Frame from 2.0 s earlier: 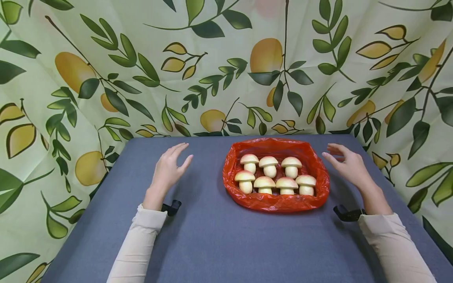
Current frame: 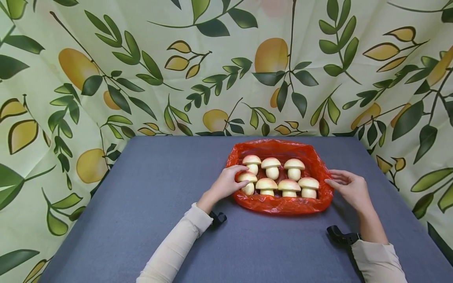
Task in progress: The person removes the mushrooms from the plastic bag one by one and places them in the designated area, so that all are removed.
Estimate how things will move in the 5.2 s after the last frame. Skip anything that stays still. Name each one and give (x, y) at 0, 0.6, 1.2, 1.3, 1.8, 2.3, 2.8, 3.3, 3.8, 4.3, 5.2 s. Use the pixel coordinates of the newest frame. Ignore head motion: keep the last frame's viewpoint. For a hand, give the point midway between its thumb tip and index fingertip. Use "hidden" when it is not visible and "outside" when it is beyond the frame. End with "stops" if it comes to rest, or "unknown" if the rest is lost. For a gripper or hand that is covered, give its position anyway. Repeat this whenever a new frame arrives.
cream mushroom with reddish cap: (248, 182) (248, 182) (247, 179) (246, 178) (242, 173) (233, 168) (223, 166) (214, 164) (212, 162) stops
left hand: (251, 176) (252, 178) (251, 174) (250, 172) (244, 168) (234, 163) (223, 161) (215, 160) (214, 156) (213, 158) (210, 157)

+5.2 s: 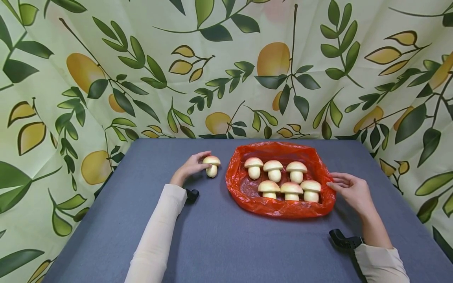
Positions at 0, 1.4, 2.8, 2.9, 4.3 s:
left hand: (212, 159) (213, 151) (252, 169) (256, 171) (276, 188)

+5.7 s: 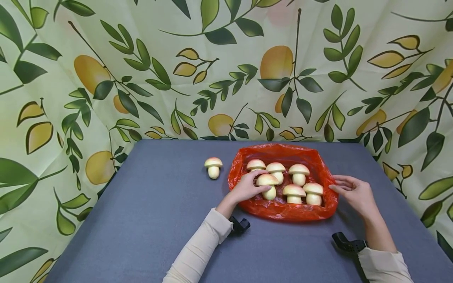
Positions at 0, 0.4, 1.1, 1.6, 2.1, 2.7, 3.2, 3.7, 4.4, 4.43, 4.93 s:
cream mushroom with reddish cap: (268, 186) (266, 180) (249, 173) (238, 170) (229, 169) (215, 168) (209, 169) (201, 170) (195, 171) stops
left hand: (273, 180) (269, 175) (252, 167) (240, 165) (230, 163) (217, 163) (209, 163) (202, 165) (195, 165) stops

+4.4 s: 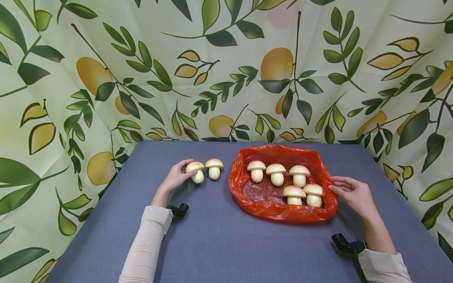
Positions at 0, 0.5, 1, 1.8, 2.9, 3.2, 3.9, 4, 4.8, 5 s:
left hand: (195, 166) (195, 166) (196, 163) (195, 161) (199, 158) (205, 158) (227, 166) (231, 167) (258, 176) (265, 179)

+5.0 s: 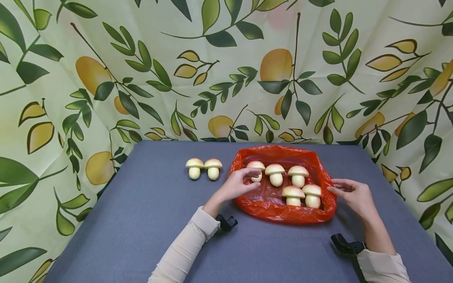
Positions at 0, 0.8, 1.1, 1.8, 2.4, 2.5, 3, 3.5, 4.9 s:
cream mushroom with reddish cap: (293, 196) (293, 196) (293, 196) (293, 195) (294, 195) (294, 195) (294, 195) (290, 191) (278, 186)
left hand: (264, 179) (283, 190) (288, 190) (298, 193) (300, 193) (300, 193) (300, 192) (297, 186) (284, 180)

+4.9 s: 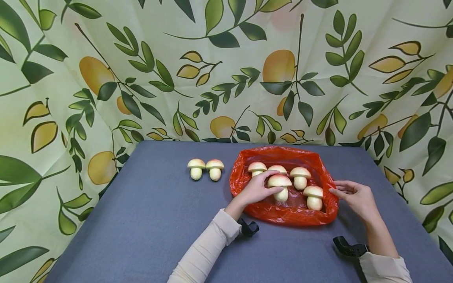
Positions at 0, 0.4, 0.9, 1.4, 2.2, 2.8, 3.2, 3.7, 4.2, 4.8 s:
cream mushroom with reddish cap: (280, 187) (274, 186) (264, 182) (256, 180) (241, 176) (228, 174) (220, 174) (207, 172) (196, 169) (188, 167)
left hand: (286, 181) (278, 179) (269, 177) (259, 174) (243, 170) (230, 168) (222, 169) (208, 166) (196, 164) (188, 162)

